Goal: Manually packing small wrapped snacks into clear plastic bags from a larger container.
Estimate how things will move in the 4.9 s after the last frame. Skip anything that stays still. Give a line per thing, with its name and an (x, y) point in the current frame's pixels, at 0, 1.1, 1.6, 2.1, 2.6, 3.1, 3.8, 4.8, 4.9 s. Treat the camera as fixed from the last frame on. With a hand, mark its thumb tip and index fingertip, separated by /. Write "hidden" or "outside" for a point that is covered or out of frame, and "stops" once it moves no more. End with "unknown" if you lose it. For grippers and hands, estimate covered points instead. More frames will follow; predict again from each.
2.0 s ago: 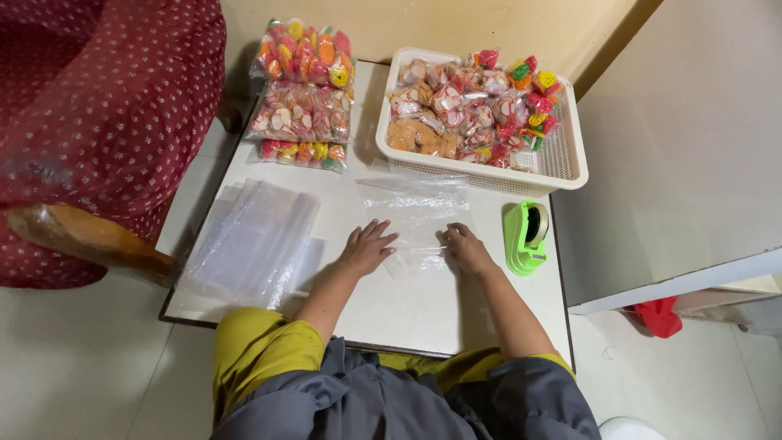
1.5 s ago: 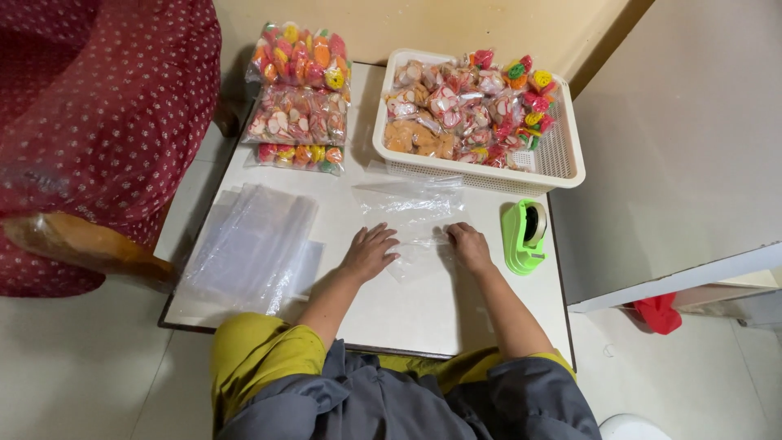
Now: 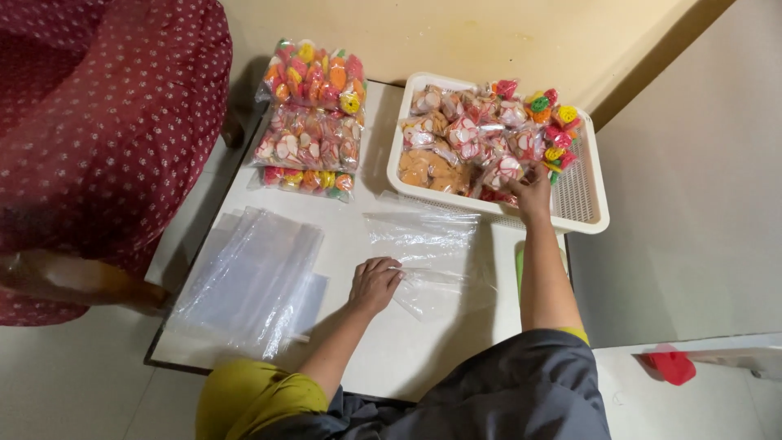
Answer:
small wrapped red-and-white snack packet: (501, 171) (436, 282) (424, 270) (422, 270) (421, 272) (421, 272) (421, 272) (419, 274) (416, 275)
small wrapped red-and-white snack packet: (418, 132) (418, 132) (418, 132) (418, 132) (418, 132) (415, 132) (473, 199) (440, 310) (443, 303)
left hand: (401, 274)/(399, 277) (405, 275)/(405, 271) (386, 266)/(384, 255) (391, 268)/(391, 253) (382, 264)/(372, 245) (378, 261)/(369, 241) (376, 263)/(367, 243) (414, 292)/(423, 272) (412, 292)/(422, 273)
right hand: (502, 176)/(521, 160) (445, 301)/(459, 278) (444, 309)/(433, 286) (445, 299)/(436, 279) (472, 231)/(472, 223) (417, 150)/(416, 131) (482, 205)/(488, 198) (453, 316)/(454, 310) (456, 308)/(457, 303)

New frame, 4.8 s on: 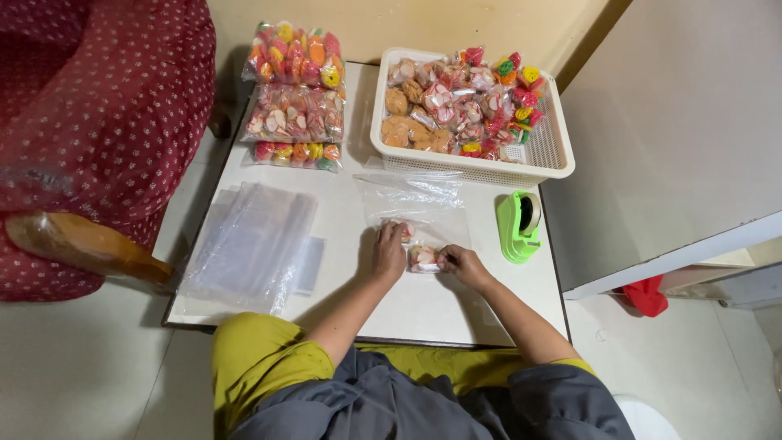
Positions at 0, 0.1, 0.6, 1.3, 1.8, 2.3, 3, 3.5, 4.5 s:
small wrapped red-and-white snack packet: (402, 231) (399, 232) (397, 228) (400, 225) (387, 200) stops
small wrapped red-and-white snack packet: (424, 258) (426, 253) (437, 222) (434, 213) (432, 209) (429, 201) (424, 204) stops
left hand: (399, 247)/(405, 227) (397, 247)/(405, 228) (389, 245)/(400, 230) (390, 246)/(398, 230) (390, 247)/(397, 239) (399, 245)/(397, 236) (359, 215)/(359, 207) (353, 209)/(349, 202) (355, 214)/(351, 207)
right hand: (437, 266)/(438, 261) (440, 260)/(440, 255) (441, 254)/(441, 241) (407, 253)/(407, 247) (426, 246)/(426, 220) (407, 236)/(401, 218) (434, 268)/(426, 268) (453, 129)/(456, 110) (468, 129)/(467, 135)

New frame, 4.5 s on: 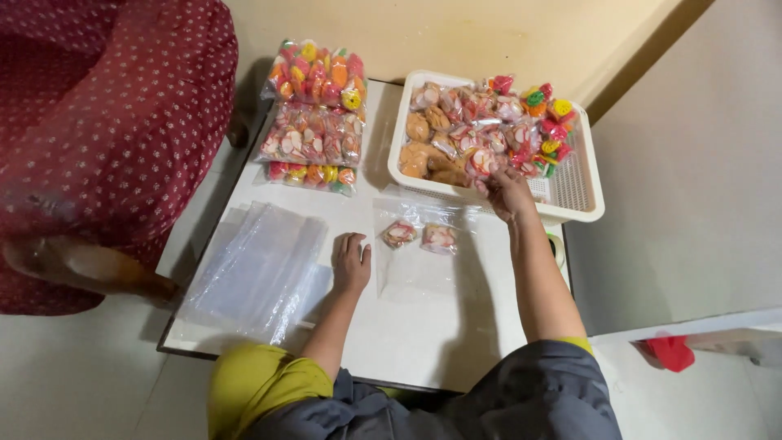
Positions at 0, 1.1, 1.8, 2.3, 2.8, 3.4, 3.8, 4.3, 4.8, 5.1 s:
small wrapped red-and-white snack packet: (484, 164) (436, 291) (415, 263) (410, 258) stops
small wrapped red-and-white snack packet: hidden hidden hidden hidden hidden hidden hidden (533, 171) (544, 236) (524, 255)
left hand: (369, 245)/(365, 237) (406, 296)/(393, 259) (398, 288)/(393, 261) (391, 286)/(392, 270) (393, 279)/(389, 266) (376, 250)/(370, 242) (380, 249)/(373, 240) (379, 250)/(373, 241) (380, 257)/(375, 250) (386, 269)/(378, 259)
right hand: (494, 166)/(493, 171) (441, 303)/(446, 285) (438, 293)/(434, 272) (424, 294)/(415, 271) (450, 281)/(449, 249) (538, 220)/(538, 212) (522, 199)/(529, 176) (530, 174)/(541, 163) (566, 233)/(566, 213) (529, 265)/(540, 242)

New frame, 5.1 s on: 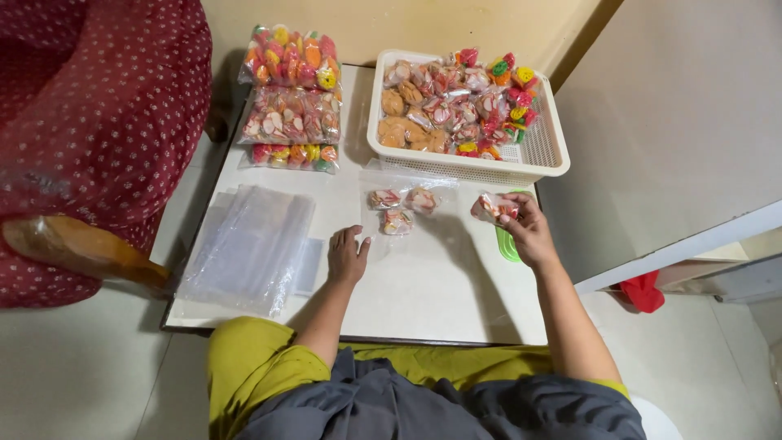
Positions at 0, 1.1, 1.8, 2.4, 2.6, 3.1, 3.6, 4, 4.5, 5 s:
small wrapped red-and-white snack packet: (495, 208) (458, 259) (425, 241) (426, 226) stops
small wrapped red-and-white snack packet: hidden hidden hidden hidden hidden hidden (463, 121) (475, 119) (491, 185) (451, 286)
left hand: (369, 240)/(360, 231) (392, 249)/(406, 236) (396, 246)/(412, 234) (397, 246)/(406, 242) (370, 229)/(372, 225) (356, 235)/(361, 229) (354, 231)/(361, 228) (353, 232)/(360, 228) (363, 241)/(365, 237) (393, 260)/(388, 243)
right hand: (500, 216)/(507, 194) (468, 269)/(467, 249) (431, 258)/(433, 243) (431, 269)/(432, 235) (437, 265)/(434, 259) (488, 165)/(489, 165) (456, 142)/(459, 134) (488, 134)/(489, 124) (506, 170)/(505, 170) (467, 265)/(464, 268)

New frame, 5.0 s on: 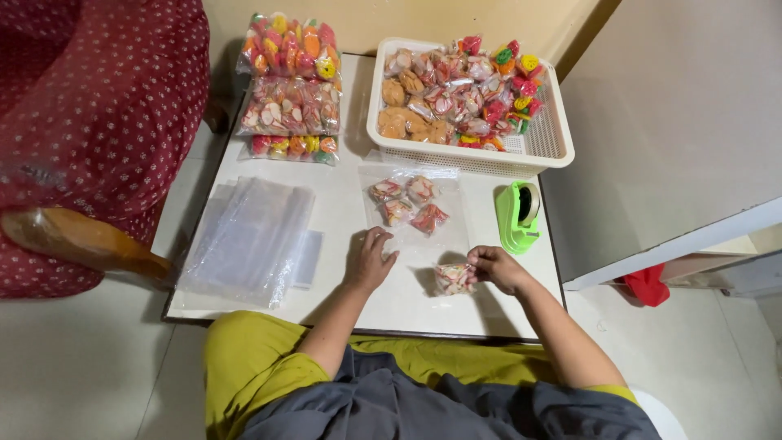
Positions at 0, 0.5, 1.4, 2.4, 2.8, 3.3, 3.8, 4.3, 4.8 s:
clear plastic bag: (413, 211) (415, 210) (415, 209) (414, 227) (412, 230) (415, 222) (419, 239) stops
small wrapped red-and-white snack packet: (386, 191) (386, 191) (390, 192) (387, 214) (384, 214) (381, 195) (381, 190) (376, 200) (376, 200)
small wrapped red-and-white snack packet: (422, 189) (422, 189) (426, 190) (426, 211) (423, 210) (416, 190) stops
small wrapped red-and-white snack packet: (396, 211) (396, 211) (403, 210) (407, 232) (403, 231) (397, 203) (398, 206) (390, 220) (390, 220)
small wrapped red-and-white snack packet: (429, 219) (429, 219) (448, 209) (449, 232) (445, 230) (440, 197) (441, 206) (439, 217) (439, 217)
small wrapped red-and-white snack packet: (453, 279) (418, 230) (428, 223) (425, 253) (421, 253) (414, 208) (416, 224) stops
left hand: (395, 253)/(391, 235) (391, 246)/(393, 242) (392, 224)/(392, 217) (392, 250)/(374, 270) (396, 242)/(390, 264) (390, 220)/(388, 217) (391, 259)/(381, 257) (395, 254)/(377, 233) (411, 288)/(414, 273)
right hand: (470, 258)/(467, 261) (438, 243)/(441, 226) (452, 236)/(450, 230) (450, 300)/(451, 291) (452, 243)/(469, 260) (467, 205)/(465, 212) (474, 253)/(482, 246) (445, 308)/(444, 282) (440, 306)/(441, 296)

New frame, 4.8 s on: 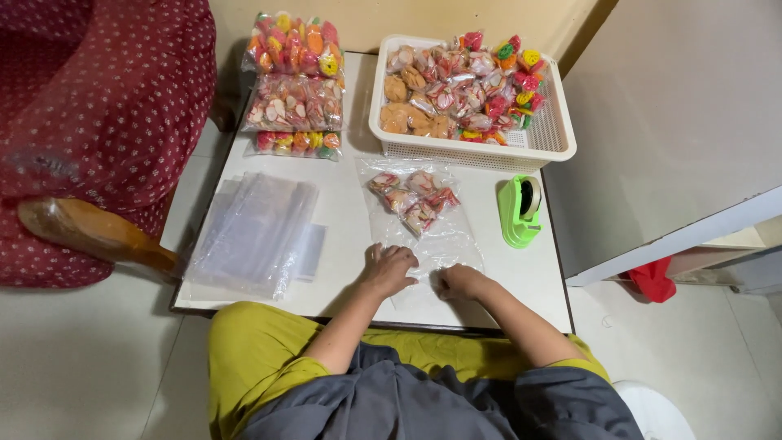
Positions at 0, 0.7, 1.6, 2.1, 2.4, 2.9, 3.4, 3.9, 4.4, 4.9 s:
clear plastic bag: (422, 232) (421, 234) (416, 242) (421, 247) (420, 248) (427, 242) (425, 241) (430, 234) stops
small wrapped red-and-white snack packet: (384, 183) (384, 183) (384, 183) (384, 183) (384, 183) (378, 184) (381, 174) (386, 165) (385, 163) (383, 159)
small wrapped red-and-white snack packet: (422, 183) (422, 183) (425, 205) (437, 195) (446, 191) stops
small wrapped red-and-white snack packet: (419, 218) (419, 218) (419, 245) hidden hidden hidden hidden hidden hidden hidden
left hand: (414, 280)/(416, 266) (433, 252)/(432, 252) (458, 302)/(455, 300) (436, 257)/(437, 246) (378, 230)/(375, 219) (371, 203)/(366, 185) (375, 202)/(371, 192) (380, 197)/(375, 189) (381, 195)/(377, 188) (383, 188)/(379, 174)
right hand: (442, 298)/(443, 289) (433, 265)/(435, 259) (412, 253)/(403, 224) (401, 224)/(404, 201) (401, 237)/(404, 204) (397, 220)/(389, 212) (391, 218)/(385, 205) (397, 207)/(394, 197) (391, 211)/(391, 186) (386, 201)/(393, 185)

